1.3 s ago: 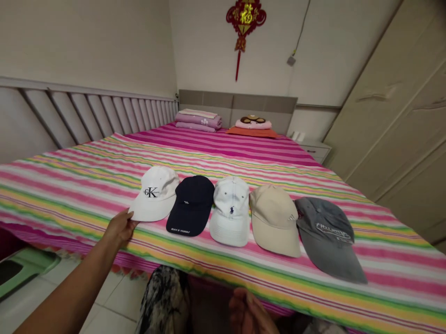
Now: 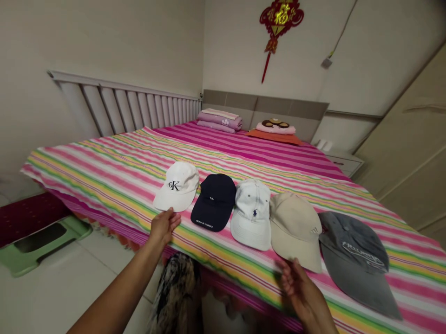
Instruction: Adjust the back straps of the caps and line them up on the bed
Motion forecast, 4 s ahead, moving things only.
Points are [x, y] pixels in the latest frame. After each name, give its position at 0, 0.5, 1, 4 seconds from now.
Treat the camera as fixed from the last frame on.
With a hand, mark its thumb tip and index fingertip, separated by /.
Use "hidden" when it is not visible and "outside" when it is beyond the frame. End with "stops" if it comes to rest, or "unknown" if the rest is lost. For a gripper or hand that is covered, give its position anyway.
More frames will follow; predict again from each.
white CK cap: [178, 186] [184, 188] [185, 188] [242, 310]
beige cap: [296, 229] [298, 229] [298, 228] [305, 238]
right hand: [288, 257]/[289, 260] [296, 255]/[302, 263] [297, 253]/[299, 263] [294, 272]/[282, 278]

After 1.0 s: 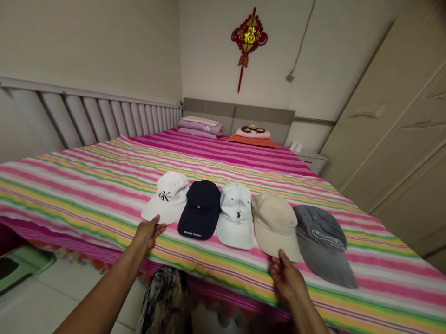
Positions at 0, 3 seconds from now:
white CK cap: [167, 198] [223, 305]
right hand: [277, 247]/[279, 255] [268, 262]/[260, 270]

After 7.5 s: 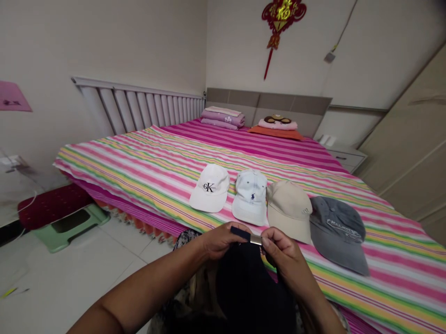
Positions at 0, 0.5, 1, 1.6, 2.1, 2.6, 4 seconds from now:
navy cap: [253, 286] [236, 277] [210, 191] [212, 185] stops
pale blue polo cap: [250, 196] [250, 196] [250, 196] [250, 196] [248, 199] [255, 267] [242, 282]
left hand: [249, 244]/[250, 240] [225, 220]/[226, 223] [202, 154]/[206, 156] [207, 205]/[210, 196] [226, 194]/[236, 199] [251, 228]/[254, 224] [234, 228]/[235, 231]
right hand: [262, 237]/[264, 246] [279, 232]/[279, 246] [255, 155]/[254, 163] [263, 222]/[263, 232] [263, 226]/[267, 226] [282, 251]/[268, 240] [272, 233]/[276, 248]

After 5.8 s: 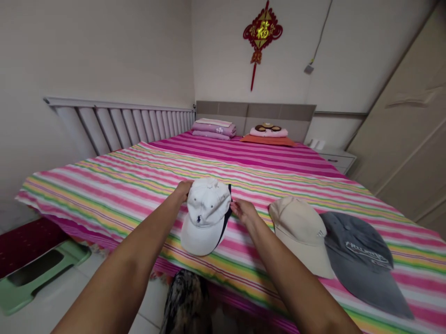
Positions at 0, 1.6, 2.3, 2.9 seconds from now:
pale blue polo cap: [206, 212] [204, 266] stops
beige cap: [300, 232] outside outside [225, 299]
left hand: [194, 175]/[198, 179] [290, 320]/[287, 315] outside/[291, 329] [219, 229]/[215, 231]
right hand: [238, 197]/[235, 198] [332, 312]/[311, 304] [314, 325]/outside [289, 236]/[282, 245]

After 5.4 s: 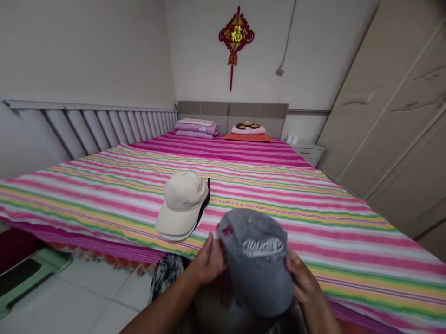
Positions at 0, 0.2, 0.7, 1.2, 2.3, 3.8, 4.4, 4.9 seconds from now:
gray cap with lettering: [256, 259] [241, 269] [249, 332] outside [233, 333] [228, 328] [227, 319] [199, 302]
right hand: [283, 257]/[272, 243] [266, 312]/[253, 290] [261, 280]/[256, 280] [253, 292]/[242, 282] [242, 292]/[240, 302] [248, 272]/[246, 281] [252, 259]/[255, 277] [220, 270]/[213, 273]

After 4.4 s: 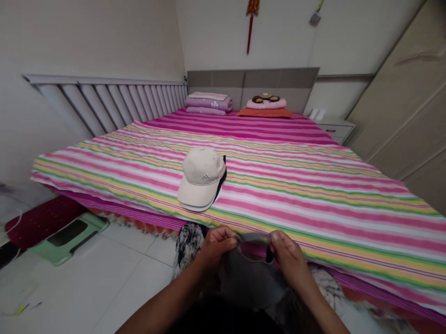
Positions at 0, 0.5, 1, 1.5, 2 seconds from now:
gray cap with lettering: [251, 276] [226, 262] [224, 239] [199, 174] [202, 174]
left hand: [233, 238]/[231, 239] [211, 219]/[212, 221] [193, 239]/[203, 243] [174, 158]/[174, 155] [186, 155]/[185, 152]
right hand: [275, 230]/[276, 246] [242, 237]/[234, 240] [232, 208]/[225, 205] [226, 137]/[222, 137] [224, 159]/[225, 160]

